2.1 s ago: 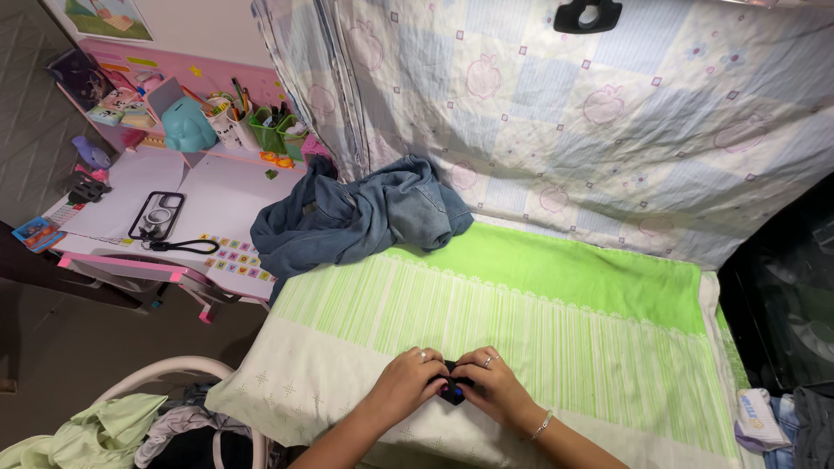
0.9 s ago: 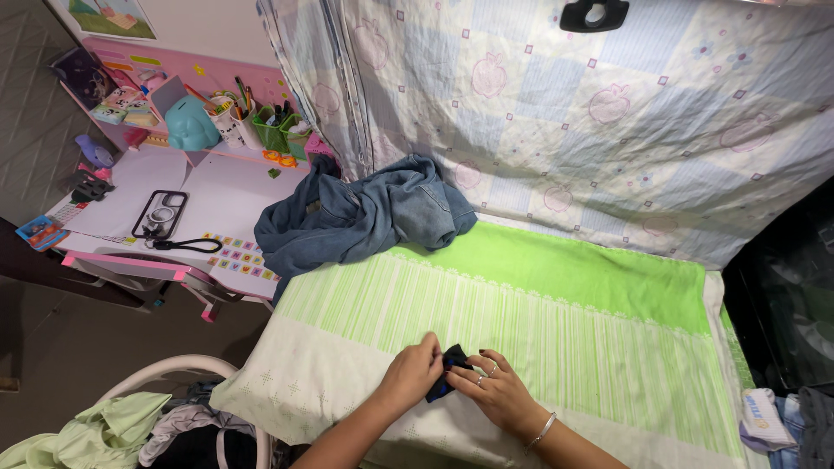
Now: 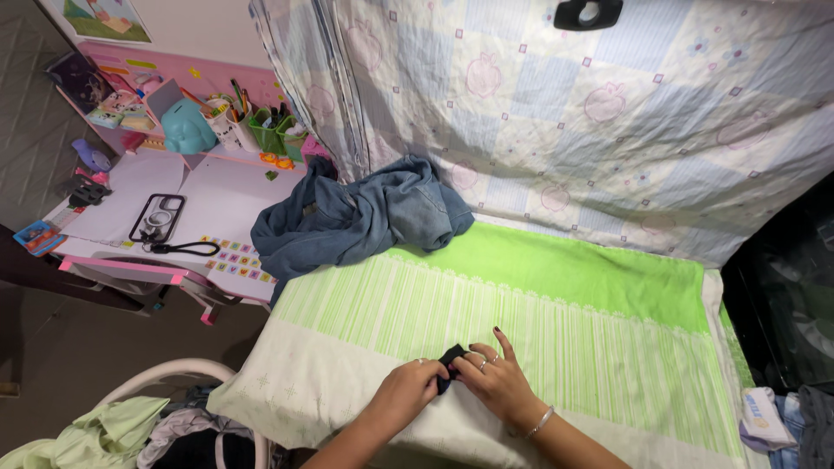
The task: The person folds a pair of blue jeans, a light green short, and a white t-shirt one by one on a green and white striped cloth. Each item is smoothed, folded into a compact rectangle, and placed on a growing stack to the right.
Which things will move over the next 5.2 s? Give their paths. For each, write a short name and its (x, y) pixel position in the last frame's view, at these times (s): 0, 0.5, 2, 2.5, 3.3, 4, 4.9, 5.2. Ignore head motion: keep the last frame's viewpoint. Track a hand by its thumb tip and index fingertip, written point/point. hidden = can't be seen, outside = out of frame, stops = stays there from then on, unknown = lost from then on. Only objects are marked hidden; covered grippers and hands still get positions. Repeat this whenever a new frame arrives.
small black folded garment: (450, 365) (444, 361) (532, 383) (635, 433) outside hidden hidden hidden
blue jeans: (362, 216) (362, 216) (362, 216) (362, 216) (362, 216) (355, 221) (431, 252) (427, 309)
left hand: (436, 380)/(443, 372) (424, 368)/(424, 351) (509, 375)/(522, 372) (619, 421)/(631, 392) (597, 398)/(603, 370) (350, 260)/(329, 215) (406, 297)/(404, 272) (451, 439)/(463, 381)
right hand: (458, 374)/(457, 362) (457, 388)/(437, 371) (548, 383)/(548, 367) (637, 441)/(641, 427) (694, 430)/(723, 407) (427, 252)/(443, 201) (542, 269)/(546, 259) (591, 318)/(569, 305)

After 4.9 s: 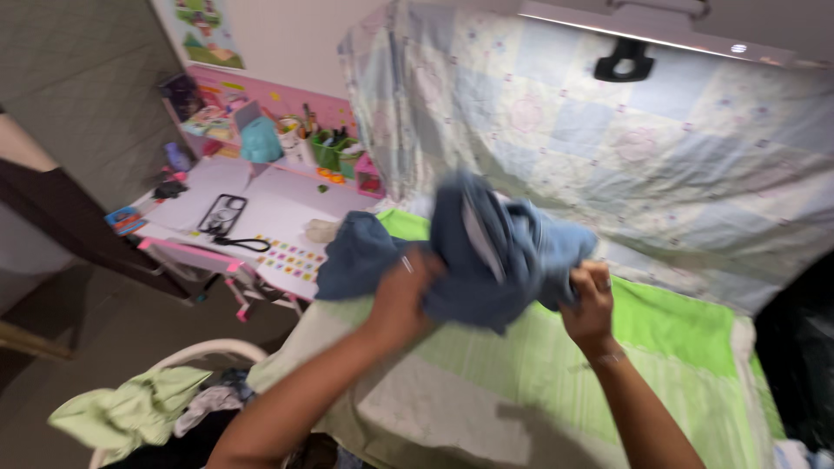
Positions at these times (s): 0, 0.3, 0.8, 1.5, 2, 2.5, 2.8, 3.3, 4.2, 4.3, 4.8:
blue jeans: (463, 261) (452, 317) (455, 323) (493, 332) (516, 334) (505, 326) (501, 322) (472, 314) (342, 135) (320, 151) (537, 350)
left hand: (438, 296)/(439, 272) (465, 437)/(480, 386) (402, 317)/(417, 267) (427, 299)/(415, 259) (413, 254)/(419, 241) (444, 311)/(449, 282) (483, 307)/(494, 258) (524, 312)/(522, 259) (256, 66)/(229, 64) (218, 74)/(185, 72) (434, 280)/(428, 276)
right hand: (564, 289)/(568, 279) (609, 345)/(587, 330) (482, 368)/(482, 336) (675, 426)/(712, 406) (643, 371)/(644, 362) (636, 381)/(668, 345) (613, 377)/(613, 336) (565, 274)/(562, 252) (397, 221)/(385, 206) (431, 214)/(419, 191) (649, 351)/(646, 340)

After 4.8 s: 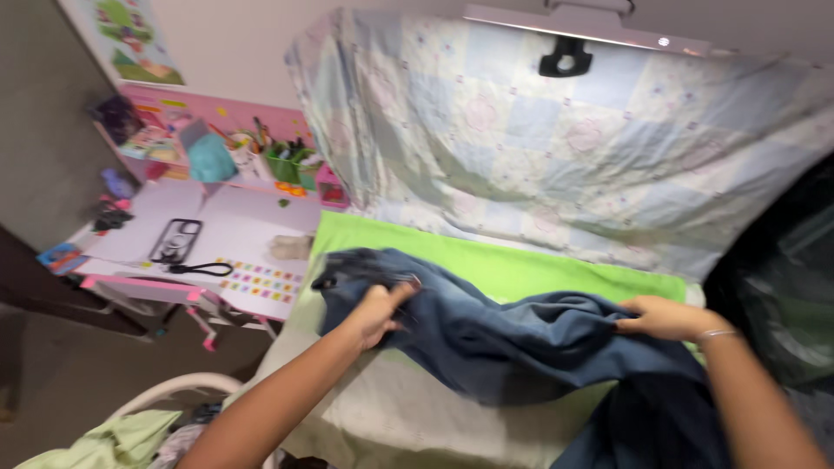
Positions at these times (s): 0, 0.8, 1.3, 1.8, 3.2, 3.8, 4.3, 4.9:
blue jeans: (515, 341) (479, 304) (478, 287) (465, 327) (448, 323) (456, 319) (450, 322) (451, 328)
left hand: (410, 286)/(403, 283) (324, 224)/(318, 216) (382, 349)/(399, 326) (355, 340)/(355, 329) (502, 330)/(508, 317) (488, 406)/(504, 380) (451, 374)/(453, 370) (530, 340)/(533, 330)
right hand: (615, 330)/(612, 320) (619, 304)/(606, 279) (525, 331)/(519, 308) (491, 438)/(481, 404) (661, 360)/(650, 351) (678, 405)/(681, 388) (647, 370)/(669, 357) (588, 366)/(587, 351)

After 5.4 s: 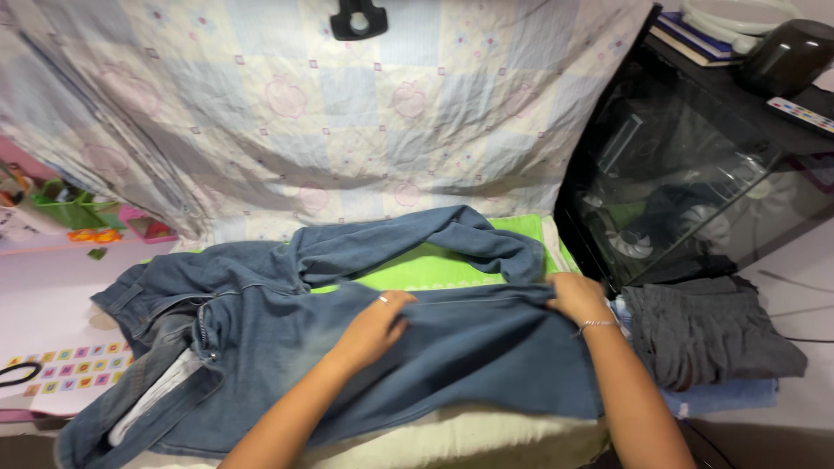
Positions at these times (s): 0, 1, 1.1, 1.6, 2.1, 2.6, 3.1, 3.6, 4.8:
blue jeans: (352, 339) (342, 308) (341, 314) (345, 356) (348, 354) (330, 362) (355, 352) (349, 349) (368, 352)
left hand: (405, 322)/(411, 301) (125, 405)/(140, 377) (105, 427)/(118, 402) outside (187, 394)/(177, 388) (313, 354)/(304, 350) (300, 297)/(298, 292) (310, 248)/(304, 250) (364, 332)/(363, 326)
right hand: (549, 305)/(549, 289) (426, 320)/(415, 315) (471, 311)/(453, 298) (441, 360)/(414, 332) (392, 299)/(387, 279) (490, 266)/(482, 250) (508, 283)/(507, 255) (539, 239)/(538, 232) (549, 278)/(549, 282)

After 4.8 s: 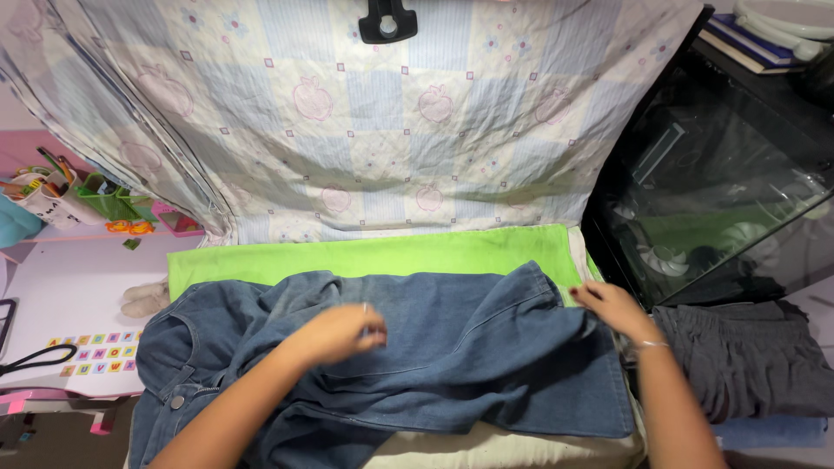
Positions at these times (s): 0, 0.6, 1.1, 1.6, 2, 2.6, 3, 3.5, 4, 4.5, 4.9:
blue jeans: (384, 362) (354, 331) (367, 331) (376, 347) (391, 352) (381, 353) (385, 348) (383, 340) (361, 339) (315, 353) (343, 332)
left hand: (382, 343)/(381, 336) (336, 223)/(332, 214) (342, 346)/(350, 318) (300, 368)/(307, 357) (337, 360)/(332, 354) (369, 279)/(358, 269) (373, 261)/(363, 255) (222, 302)/(207, 298) (184, 283)/(175, 262) outside outside
right hand: (575, 296)/(575, 300) (579, 232)/(574, 233) (575, 258)/(569, 264) (593, 252)/(586, 259) (580, 289)/(590, 264) (526, 255)/(529, 244) (569, 235)/(580, 219) (486, 256)/(491, 225) (417, 254)/(419, 250) outside (313, 345)/(316, 351)

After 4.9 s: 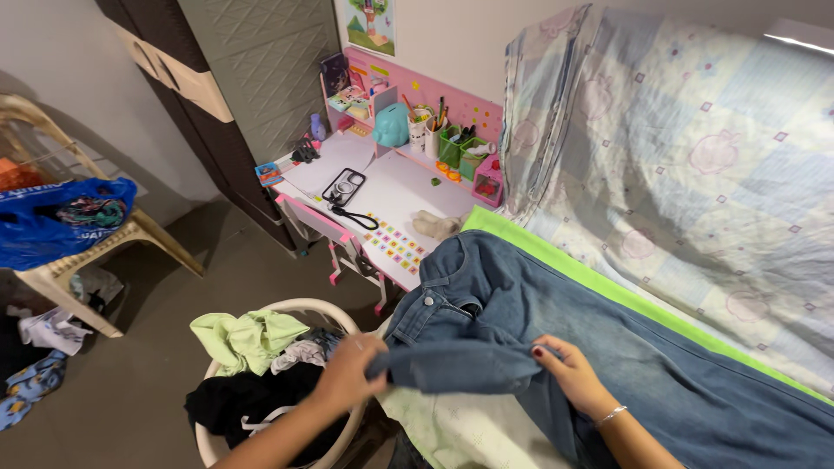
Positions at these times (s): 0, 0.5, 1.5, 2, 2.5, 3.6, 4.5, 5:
blue jeans: (573, 365) (570, 331) (616, 361) (621, 377) (598, 377) (604, 380) (605, 369) (638, 387)
left hand: (381, 376)/(382, 351) (421, 237)/(424, 239) (443, 253)/(435, 218) (613, 428)/(634, 419) (630, 432)/(644, 408) (557, 314)/(551, 299) (506, 272)/(522, 236) (494, 327)/(491, 306)
right hand: (535, 351)/(531, 357) (588, 281)/(586, 289) (586, 361)/(602, 312) outside outside outside outside (573, 406)/(572, 380)

